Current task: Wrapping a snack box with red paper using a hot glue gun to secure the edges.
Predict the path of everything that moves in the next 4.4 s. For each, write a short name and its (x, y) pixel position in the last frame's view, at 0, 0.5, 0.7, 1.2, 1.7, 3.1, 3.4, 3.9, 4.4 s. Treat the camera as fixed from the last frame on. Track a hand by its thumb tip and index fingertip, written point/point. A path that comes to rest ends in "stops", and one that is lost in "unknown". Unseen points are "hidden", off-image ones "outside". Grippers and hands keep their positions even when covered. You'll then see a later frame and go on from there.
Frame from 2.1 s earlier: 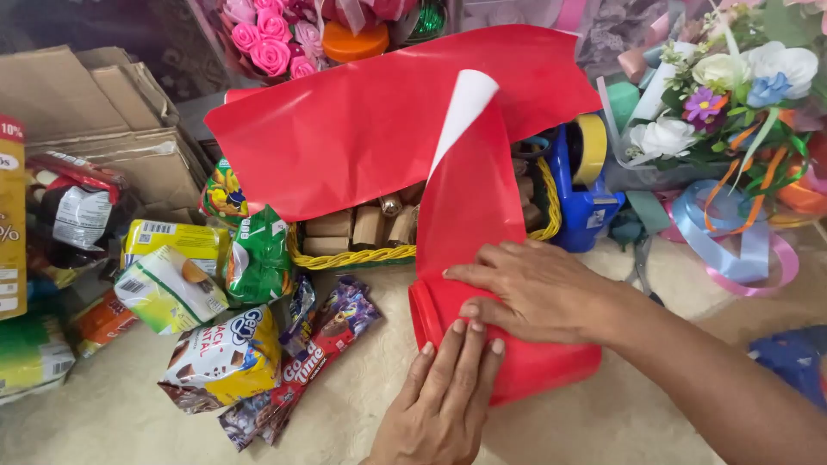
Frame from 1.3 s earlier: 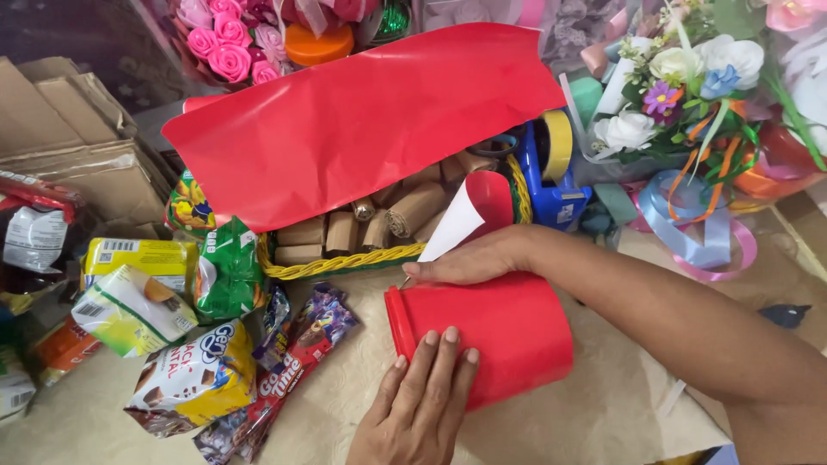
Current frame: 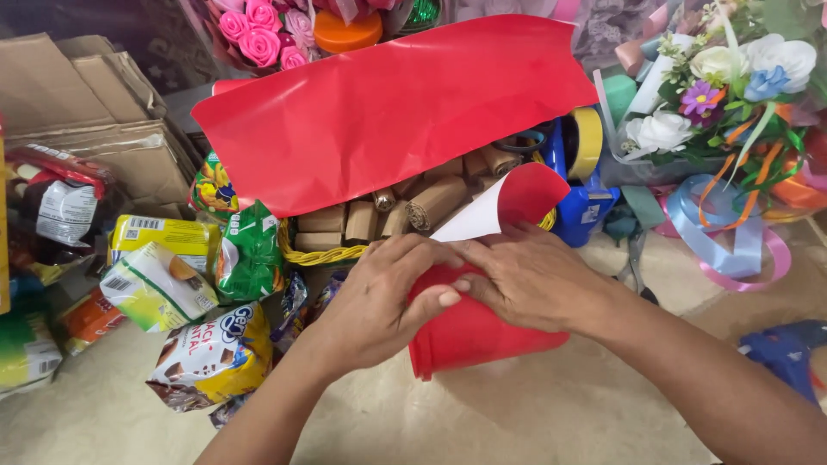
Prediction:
red wrapping paper with white back: (485, 232) (480, 290) (481, 306) (497, 279) (505, 285) (529, 322) (534, 329) (525, 297) (507, 267)
Gery Egg Roll snack canister: (481, 314) (486, 316) (489, 325) (485, 310) (499, 321) (492, 352) (499, 354) (509, 356) (515, 346)
left hand: (456, 293)/(459, 272) (473, 343)/(461, 272) (480, 359)/(461, 279) (470, 335)/(484, 259) (486, 351)/(491, 270) (480, 340)/(496, 301) (475, 453)/(498, 297) (471, 341)/(496, 290) (459, 326)/(466, 269)
right hand: (456, 278)/(440, 248) (458, 285)/(446, 256) (457, 297)/(445, 253) (624, 300)/(601, 285) (570, 348)/(557, 326) (632, 390)/(600, 383) (664, 331)/(661, 363) (694, 340)/(649, 328) (776, 398)/(822, 371)

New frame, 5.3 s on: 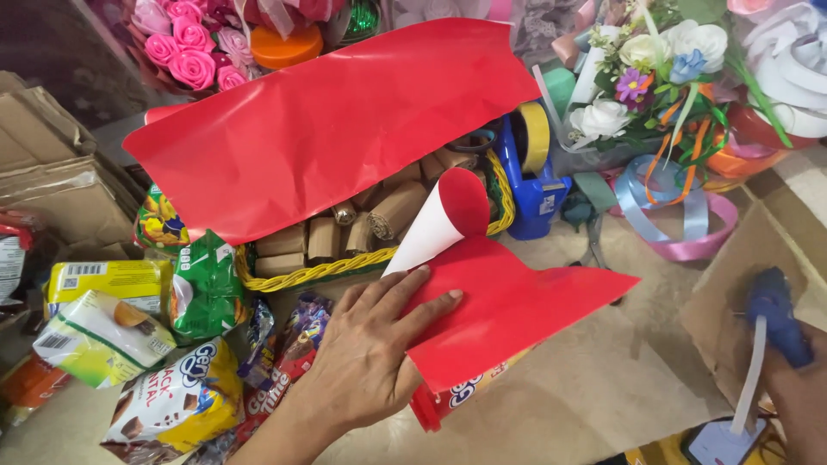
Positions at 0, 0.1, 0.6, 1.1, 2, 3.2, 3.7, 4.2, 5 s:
red wrapping paper with white back: (485, 294) (484, 290) (463, 266) (463, 272) (461, 267) (457, 265) stops
Gery Egg Roll snack canister: (468, 368) (473, 361) (473, 346) (469, 353) (473, 348) (472, 347) stops
blue hot glue gun: (775, 316) (771, 318) (775, 323) (598, 343) (627, 311) (635, 315) (580, 347) (588, 337) (589, 334)
flat brown cardboard piece: (749, 310) (727, 313) (682, 285) stops
left hand: (413, 358)/(456, 296) (427, 352)/(454, 295) (420, 331)/(451, 291) (430, 342)/(453, 294) (425, 335)/(453, 294) (422, 337)/(445, 297) (426, 333)/(447, 292) (424, 333)/(419, 273) (425, 331)/(418, 273)
right hand: (746, 331)/(778, 323) (747, 331)/(769, 328) (765, 362)/(749, 334) (610, 379)/(601, 353) (636, 340)/(627, 329) (642, 347)/(639, 325) (602, 378)/(606, 358) (600, 364)/(615, 363) (600, 363)/(609, 347)

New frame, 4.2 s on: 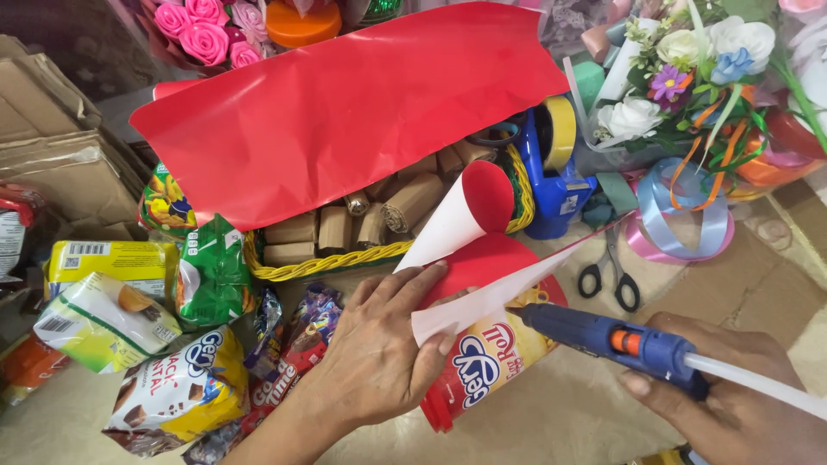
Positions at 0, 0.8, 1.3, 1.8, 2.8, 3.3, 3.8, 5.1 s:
blue hot glue gun: (614, 344) (615, 341) (686, 342) (670, 340) (675, 337) (673, 336) (683, 377) (534, 389)
right hand: (627, 373)/(641, 372) (627, 373)/(636, 356) (695, 380)/(699, 353) (679, 370)/(693, 376) (682, 367)/(689, 358) (679, 367)/(671, 348) (685, 388)/(679, 339) (546, 412)/(569, 406)

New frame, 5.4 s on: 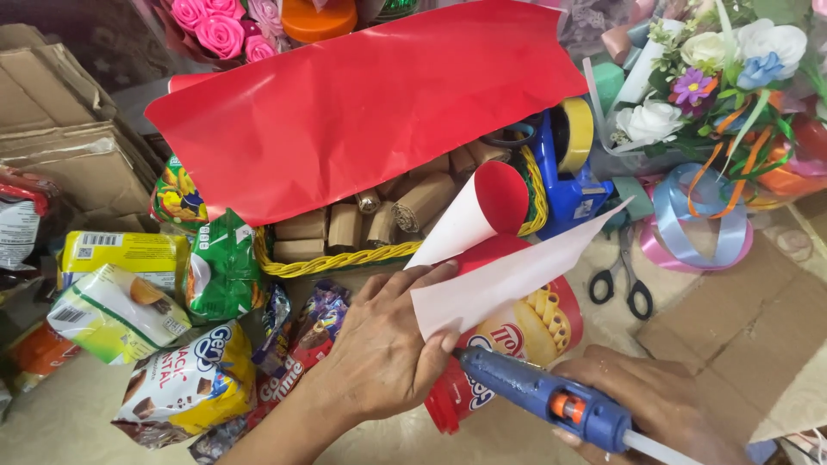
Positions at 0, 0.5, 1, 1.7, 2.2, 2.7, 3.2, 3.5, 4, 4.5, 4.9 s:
red wrapping paper with white back: (494, 262) (491, 261) (492, 262) (490, 258) (488, 258) (486, 257) (490, 260) (491, 259) (493, 252) (485, 239) (483, 238)
blue hot glue gun: (545, 398) (560, 384) (575, 371) (597, 364) (601, 354) (619, 349) (645, 332) (627, 332) (680, 326) (611, 345) (584, 334)
left hand: (450, 330)/(453, 293) (451, 328)/(455, 293) (452, 329)/(457, 291) (447, 326)/(456, 294) (448, 325)/(456, 291) (448, 326)/(450, 300) (452, 328)/(449, 300) (454, 326)/(449, 287) (450, 321)/(451, 292) (448, 316)/(441, 288) (444, 318)/(436, 294)
right hand: (557, 424)/(550, 383) (567, 411)/(591, 402) (585, 401)/(601, 392) (603, 390)/(617, 395) (608, 378)/(629, 391) (626, 377)/(634, 368) (658, 364)/(654, 329) (645, 367)/(658, 331) (680, 357)/(670, 322) (620, 372)/(615, 350) (596, 365)/(622, 357)

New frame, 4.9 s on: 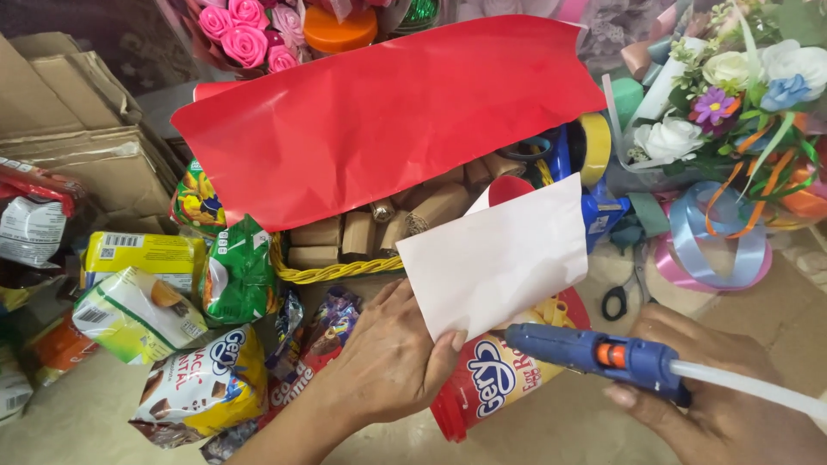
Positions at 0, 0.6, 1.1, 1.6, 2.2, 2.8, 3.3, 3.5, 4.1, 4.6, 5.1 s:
blue hot glue gun: (597, 354) (647, 338) (679, 329) (694, 337) (561, 427) (586, 414) (628, 394) (642, 383) (685, 365) (698, 352) (707, 348)
left hand: (457, 333)/(448, 308) (458, 334)/(449, 314) (457, 333)/(445, 318) (457, 333)/(447, 314) (458, 335)/(443, 327) (458, 334)/(443, 323) (457, 335)/(444, 322) (456, 334)/(445, 318) (456, 333)/(450, 316) (456, 334)/(448, 313) (455, 333)/(444, 319)
right hand: (609, 387)/(635, 379) (654, 365)/(683, 372) (690, 362)/(698, 350) (705, 376)/(721, 343) (601, 449)/(581, 397) (601, 444)/(615, 408) (641, 417)/(647, 394) (647, 409)/(661, 396) (684, 388)/(682, 384) (698, 378)/(691, 354) (704, 373)/(747, 392)

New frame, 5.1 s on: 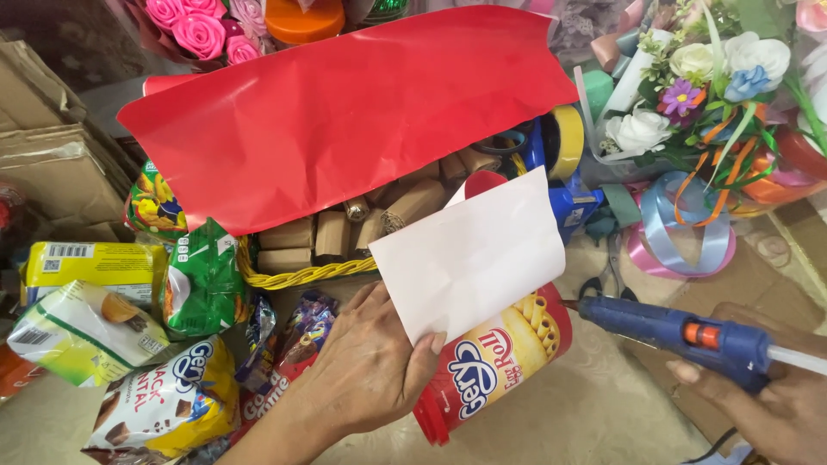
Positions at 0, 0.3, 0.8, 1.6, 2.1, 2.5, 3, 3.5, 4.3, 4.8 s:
red wrapping paper with white back: (470, 253) (479, 256) (488, 260) (479, 261) stops
blue hot glue gun: (682, 336) (674, 329) (609, 351) (727, 314) (646, 361) (601, 339) (597, 344) (588, 359) (595, 350) (624, 349)
left hand: (436, 335)/(424, 321) (438, 337)/(426, 315) (440, 336)/(436, 295) (436, 334)/(434, 299) stops
right hand: (680, 361)/(720, 377) (682, 362)/(683, 320) (623, 382)/(636, 361) (730, 347)/(752, 314) (655, 397)/(645, 368) (623, 372)/(617, 349) (609, 370)/(654, 366) (600, 387)/(636, 384) (605, 380)/(643, 370) (638, 374)/(662, 373)

